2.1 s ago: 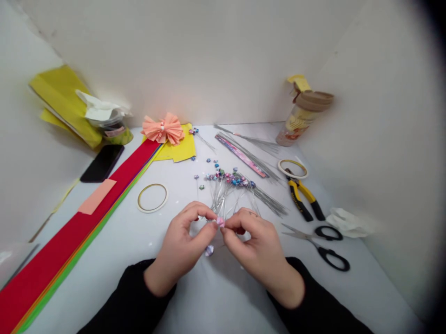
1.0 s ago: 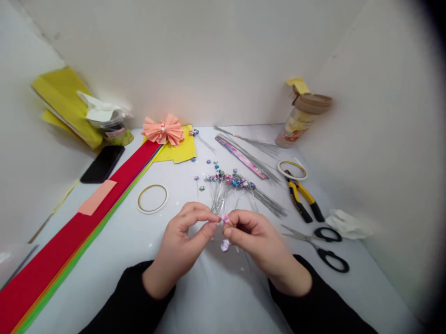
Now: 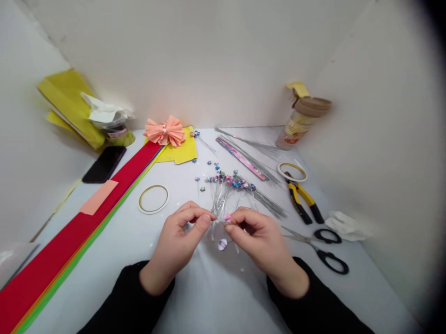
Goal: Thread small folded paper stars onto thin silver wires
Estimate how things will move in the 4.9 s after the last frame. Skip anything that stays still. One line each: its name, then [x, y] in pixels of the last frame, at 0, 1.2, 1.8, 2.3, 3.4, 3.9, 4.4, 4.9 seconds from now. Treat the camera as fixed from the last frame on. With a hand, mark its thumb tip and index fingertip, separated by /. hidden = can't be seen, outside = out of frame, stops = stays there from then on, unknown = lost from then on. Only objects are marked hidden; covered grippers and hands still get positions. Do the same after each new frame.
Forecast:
silver wire stem with lavender paper star: [222, 244] [224, 257] [234, 255] [231, 253] [218, 252] [216, 248] [223, 251] [220, 252]
pink paper star: [228, 218] [222, 224] [225, 224] [224, 223] [219, 224] [223, 219] [228, 217] [225, 220]
left hand: [208, 215]/[215, 222] [217, 225]/[219, 230] [218, 227]/[221, 231] [218, 229]/[220, 228] [217, 228]/[219, 228] [215, 226]/[219, 227] [214, 223]/[220, 225] [215, 224]/[224, 222]
right hand: [227, 226]/[228, 232] [221, 237]/[225, 234] [222, 233]/[230, 235] [223, 229]/[230, 234] [226, 228]/[228, 238] [222, 229]/[224, 228] [223, 228]/[225, 223] [222, 229]/[226, 226]

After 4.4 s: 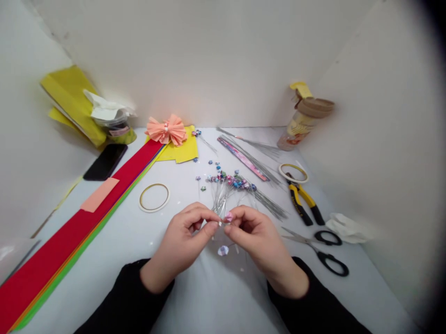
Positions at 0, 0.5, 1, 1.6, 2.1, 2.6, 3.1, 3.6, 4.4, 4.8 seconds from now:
silver wire stem with lavender paper star: [223, 250] [221, 252] [218, 223] [208, 250] [224, 252] [221, 249] [219, 240] [216, 232] [216, 242] [223, 243]
pink paper star: [229, 216] [226, 219] [210, 207] [221, 214] [219, 216] [219, 214] [217, 207] [217, 205] [213, 212] [216, 213]
right hand: [224, 227]/[225, 222] [222, 229]/[227, 226] [226, 218]/[232, 209] [228, 226]/[225, 233] [230, 228]/[227, 231] [228, 230]/[223, 233] [231, 229]/[220, 228] [230, 230]/[216, 226] [227, 226]/[223, 230] [229, 223]/[228, 236]

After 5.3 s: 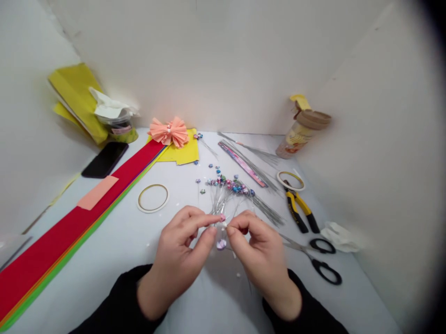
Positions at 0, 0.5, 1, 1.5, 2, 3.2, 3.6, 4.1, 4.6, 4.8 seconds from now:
silver wire stem with lavender paper star: [222, 244] [224, 249] [214, 247] [217, 255] [234, 245] [211, 251] [206, 258] [201, 268] [204, 255] [206, 250]
pink paper star: [222, 218] hidden hidden hidden [221, 216] [212, 225] [202, 229] [197, 233] [198, 229] hidden
left hand: [210, 227]/[221, 218] [212, 233]/[219, 234] [209, 228]/[217, 233] [212, 231]/[217, 235] [215, 232]/[223, 229] [203, 221]/[187, 189] [211, 224]/[190, 187] [214, 226]/[192, 188] [211, 222]/[186, 185] [213, 220]/[186, 186]
right hand: [232, 228]/[231, 240] [229, 232]/[228, 244] [226, 232]/[216, 231] [227, 233]/[224, 241] [243, 222]/[237, 224] [227, 232]/[225, 222] [221, 235]/[219, 221] [220, 235]/[219, 221] [228, 230]/[227, 239] [229, 229]/[228, 237]

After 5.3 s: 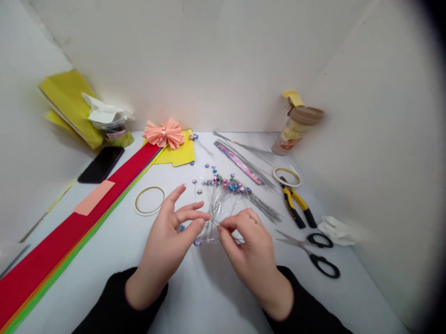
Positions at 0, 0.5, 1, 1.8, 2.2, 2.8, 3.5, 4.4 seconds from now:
silver wire stem with lavender paper star: [198, 242] [198, 249] [199, 249] [201, 247] [200, 246] [200, 247] [267, 230] [237, 267]
pink paper star: hidden hidden [200, 224] hidden hidden [202, 224] [237, 215] [211, 253]
blue paper star: [181, 227] [181, 227] [181, 227] [181, 227] [181, 227] [181, 227] [181, 227] [210, 219]
left hand: [205, 215]/[184, 188] [206, 219]/[185, 185] [203, 222]/[187, 188] [205, 221]/[186, 187] [206, 219]/[182, 187] [201, 218]/[180, 182] [178, 233]/[185, 209] [216, 222]/[208, 200]
right hand: [224, 227]/[222, 235] [221, 228]/[218, 235] [219, 230]/[215, 241] [224, 228]/[219, 234] [224, 227]/[218, 234] [225, 227]/[221, 234] [248, 210]/[251, 213] [229, 232]/[228, 238]

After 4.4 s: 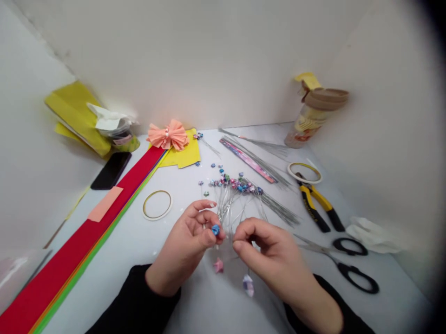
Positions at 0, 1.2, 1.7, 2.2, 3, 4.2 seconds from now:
silver wire stem with lavender paper star: [248, 284] [243, 289] [241, 289] [238, 278] [234, 281] [231, 272]
pink paper star: [218, 265] [217, 270] [216, 268] [217, 259] [215, 263] [221, 278]
blue paper star: [215, 229] [215, 225] [216, 226] [213, 221] [214, 217] [224, 230]
left hand: [221, 233]/[213, 206] [218, 229]/[211, 202] [216, 225]/[212, 202] [213, 221]/[211, 210] [213, 219]/[208, 204] [225, 228]/[215, 205]
right hand: [237, 242]/[237, 249] [237, 244]/[238, 255] [238, 242]/[237, 251] [234, 238]/[232, 242] [233, 242]/[232, 247] [237, 238]/[231, 241]

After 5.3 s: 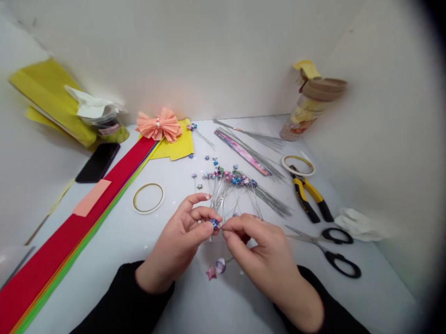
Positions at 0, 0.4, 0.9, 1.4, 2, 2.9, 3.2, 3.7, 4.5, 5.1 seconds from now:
silver wire stem with lavender paper star: [221, 265] [216, 260] [220, 260] [215, 253] [213, 248] [218, 257] [216, 254] [212, 239] [214, 244] [212, 245]
pink paper star: [211, 273] [210, 260] [217, 241] hidden hidden hidden hidden hidden hidden hidden
left hand: [217, 223]/[207, 199] [215, 225]/[205, 199] [219, 233]/[208, 206] [216, 229]/[206, 204] [214, 228]/[203, 205] [218, 232]/[210, 212] [217, 230]/[210, 210] [212, 224]/[200, 203] [215, 231]/[205, 211] [213, 227]/[205, 205]

